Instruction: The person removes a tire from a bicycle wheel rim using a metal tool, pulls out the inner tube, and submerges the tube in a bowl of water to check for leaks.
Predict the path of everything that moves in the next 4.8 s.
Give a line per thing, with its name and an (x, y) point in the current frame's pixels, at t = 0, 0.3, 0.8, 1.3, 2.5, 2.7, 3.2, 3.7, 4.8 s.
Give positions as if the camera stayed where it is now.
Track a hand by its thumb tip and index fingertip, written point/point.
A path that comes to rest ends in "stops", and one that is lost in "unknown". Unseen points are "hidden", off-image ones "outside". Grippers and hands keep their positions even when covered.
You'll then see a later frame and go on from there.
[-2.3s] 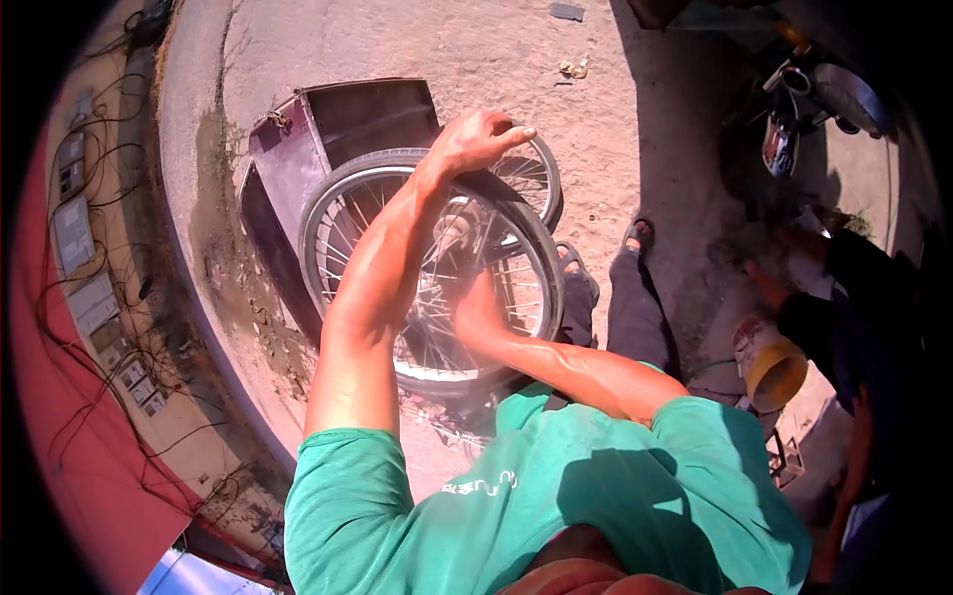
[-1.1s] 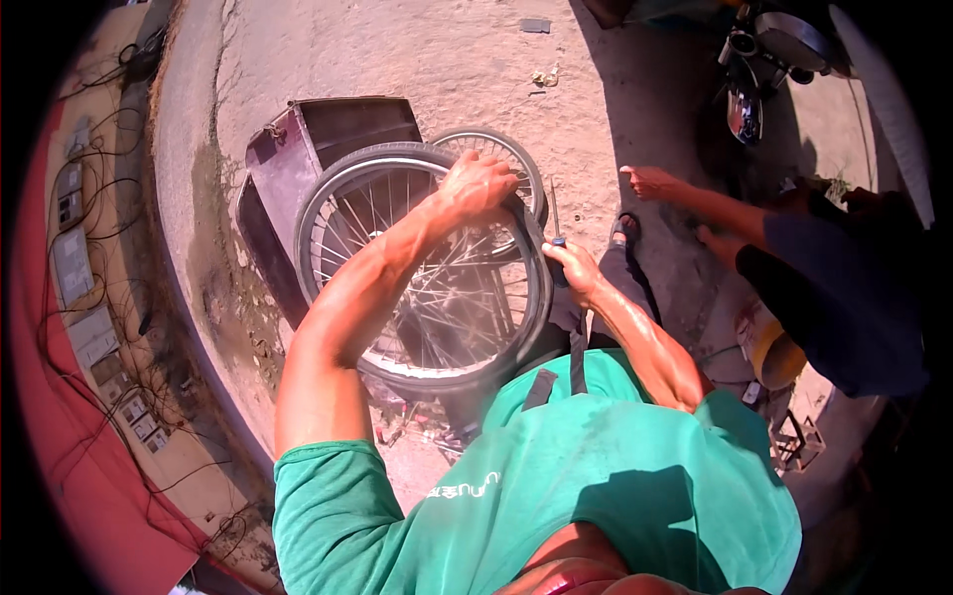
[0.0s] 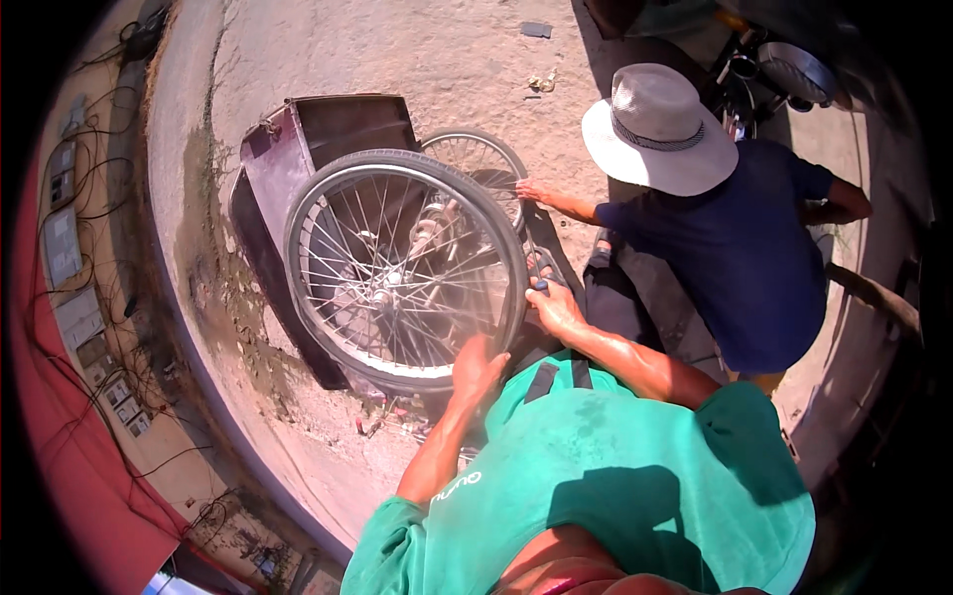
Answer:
blue-handled screwdriver: (538, 278) (530, 219) (501, 186) (511, 187) (554, 184) (559, 189) (536, 217) (566, 241) (553, 289)
left hand: (506, 359)/(490, 346) (474, 384)/(458, 376) (498, 364)/(477, 372) (505, 354)/(495, 363) (481, 364)/(473, 364) (474, 369)/(466, 368) (468, 368)/(462, 372) (470, 375)/(461, 379) (495, 368)/(482, 373)
right hand: (529, 293)/(533, 282) (520, 227)/(523, 217) (485, 194)/(498, 184) (493, 201)/(507, 197) (541, 183)/(546, 189) (541, 182)/(547, 192) (535, 197)/(531, 213) (557, 232)/(547, 241) (547, 266)/(529, 265)

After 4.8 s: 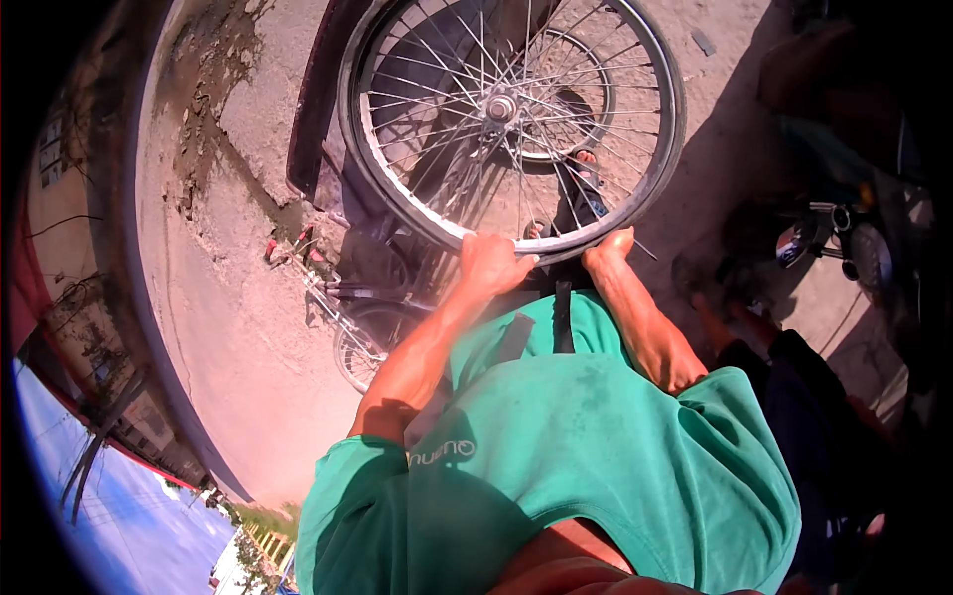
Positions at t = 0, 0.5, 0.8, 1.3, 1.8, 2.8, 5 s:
blue-handled screwdriver: (619, 229) (670, 193) (649, 191) (642, 198) (636, 218) (653, 170) (636, 185)
left hand: (533, 262)/(506, 259) (508, 263)/(493, 258) (507, 262)/(489, 260) (526, 260)/(503, 257) (538, 271)/(509, 265) (532, 263)/(514, 258) (513, 262)/(490, 260)
right hand: (632, 206)/(612, 193) (668, 178)/(653, 176) (664, 182)/(649, 181) (653, 184)/(643, 184) (641, 202)/(629, 203) (665, 158)/(642, 157) (656, 174)/(632, 172)

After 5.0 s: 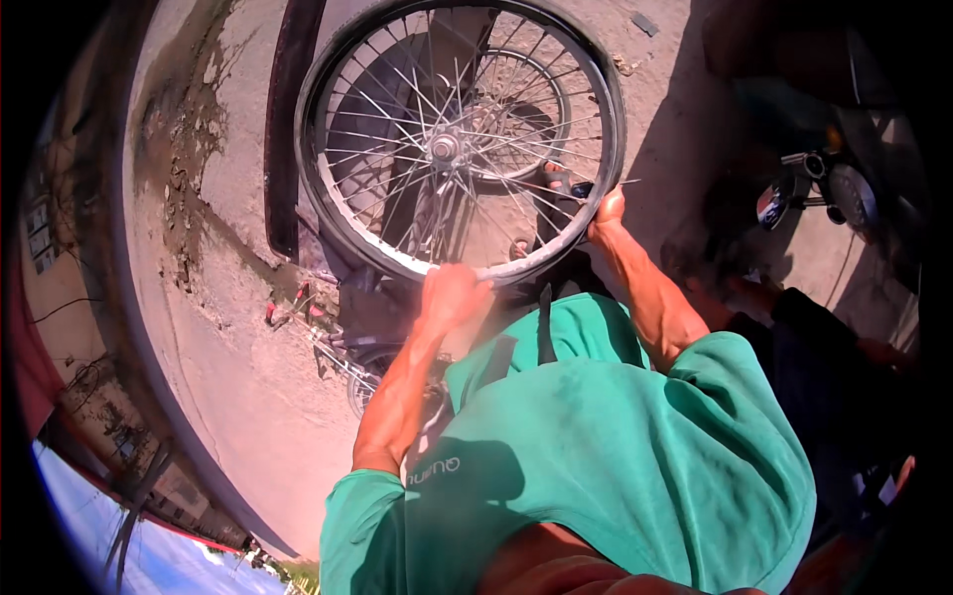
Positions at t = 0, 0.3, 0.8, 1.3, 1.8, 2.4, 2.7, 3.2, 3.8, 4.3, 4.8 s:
spoked bicycle wheel with tire: (459, 140) (462, 138) (458, 133) (481, 121) (499, 98) (511, 93) (524, 76) (505, 92) (499, 97) (497, 107) (494, 107)
blue-handled screwdriver: (599, 187) (609, 197) (615, 193) (626, 132) (615, 102) (622, 68) (631, 72) (627, 66) (626, 88) (567, 79) (571, 111)
left hand: (492, 289)/(471, 291) (483, 294)/(465, 293) (506, 238)/(499, 225) (617, 69)/(599, 60) (603, 50)/(568, 46) (586, 35)/(553, 32) (586, 34)/(555, 35) (599, 37)/(565, 35) (613, 41)/(580, 37) (542, 23)/(528, 9) (544, 24)/(554, 4)
right hand: (615, 172)/(591, 176) (617, 184)/(599, 184) (617, 183)/(593, 183) (613, 124)/(601, 142) (600, 96)/(591, 120) (615, 63)/(612, 77) (632, 77)/(632, 78) (640, 72)/(634, 80) (622, 71)/(615, 77) (558, 90)/(575, 73) (564, 124)/(577, 98)

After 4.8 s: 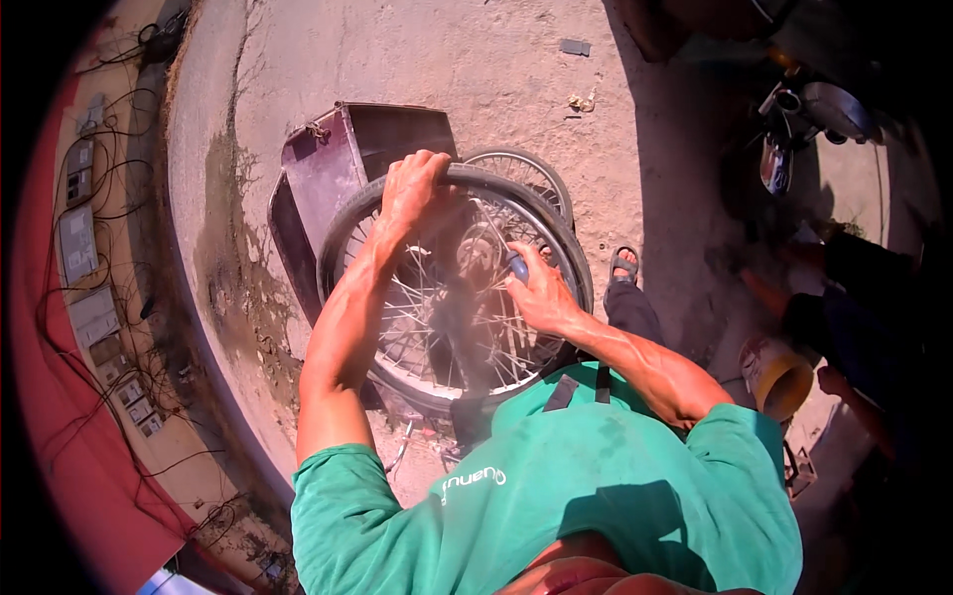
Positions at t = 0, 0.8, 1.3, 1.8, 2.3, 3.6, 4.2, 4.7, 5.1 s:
blue-handled screwdriver: (512, 260) (609, 285) (596, 273) (567, 289) (531, 299) (600, 290) (606, 273) (615, 277) (612, 291)
left hand: (452, 188)/(447, 163) (551, 233)/(530, 209) (559, 227)/(526, 209) (559, 224)/(529, 203) (537, 233)/(540, 217) (565, 385)/(548, 372) (586, 357)/(570, 347) (575, 315)/(576, 312) (575, 351)/(564, 356)
right hand: (510, 279)/(512, 242) (619, 304)/(613, 286) (607, 267)/(590, 275) (563, 273)/(547, 284) (514, 308)/(527, 321) (584, 282)/(583, 285) (588, 281)/(581, 279) (600, 298)/(594, 296) (598, 292)/(596, 296)

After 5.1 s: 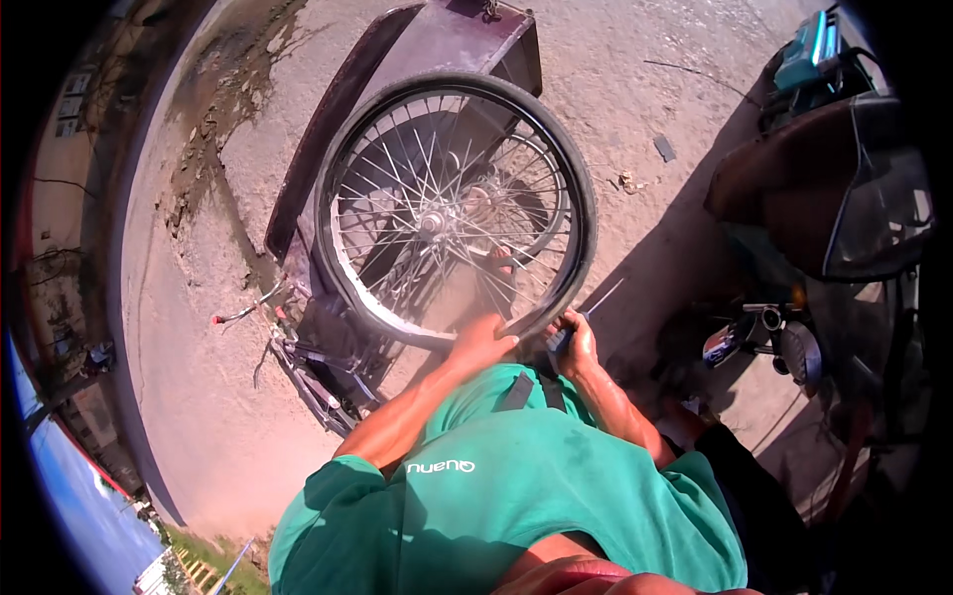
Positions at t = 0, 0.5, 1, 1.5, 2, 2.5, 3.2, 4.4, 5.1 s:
blue-handled screwdriver: (578, 320) (543, 331) (558, 315) (573, 300) (610, 330) (631, 345) (627, 334) (583, 368) (609, 374)
black rubber inner tube: hidden hidden hidden hidden hidden (474, 317) (447, 269) (521, 419) (409, 316)
left hand: (515, 339)/(498, 336) (472, 358)/(459, 338) (444, 372)/(430, 357) (480, 347)/(459, 328) (492, 343)/(475, 337) (496, 316)/(494, 322) (564, 324)/(525, 314) (439, 556)/(440, 559) (371, 445)/(354, 438)
right hand: (566, 312)/(562, 314) (558, 301)/(540, 304) (544, 299)/(530, 307) (558, 297)/(542, 296) (601, 323)/(592, 320) (626, 329)/(625, 342) (625, 329)/(609, 322) (583, 358)/(572, 343) (603, 365)/(591, 357)

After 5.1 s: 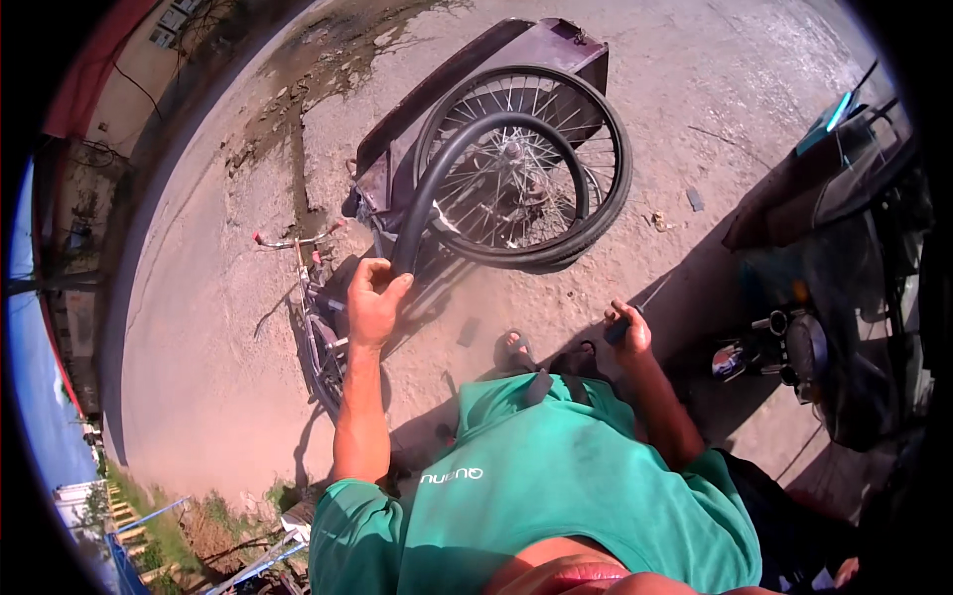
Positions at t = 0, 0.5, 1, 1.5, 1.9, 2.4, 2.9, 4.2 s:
blue-handled screwdriver: (628, 318) (653, 318) (621, 248) (633, 240) (647, 208) (641, 215) (645, 207) (555, 289)
black rubber inner tube: (484, 176) (501, 163) (489, 119) (520, 143) (520, 143) (521, 145) (508, 145) (491, 152)
left hand: (406, 278)/(392, 269) (418, 215)/(406, 199) (394, 66)/(381, 48) (423, 209)/(409, 203) (436, 224)/(424, 230) (603, 204)/(591, 208) (545, 172)/(548, 182) (485, 255)/(482, 249)
right hand: (624, 305)/(613, 302) (650, 305)/(641, 300) (607, 229)/(615, 239) (620, 228)/(622, 247) (630, 196)/(642, 219) (628, 198)/(638, 221) (633, 195)/(644, 215) (561, 263)/(554, 278)

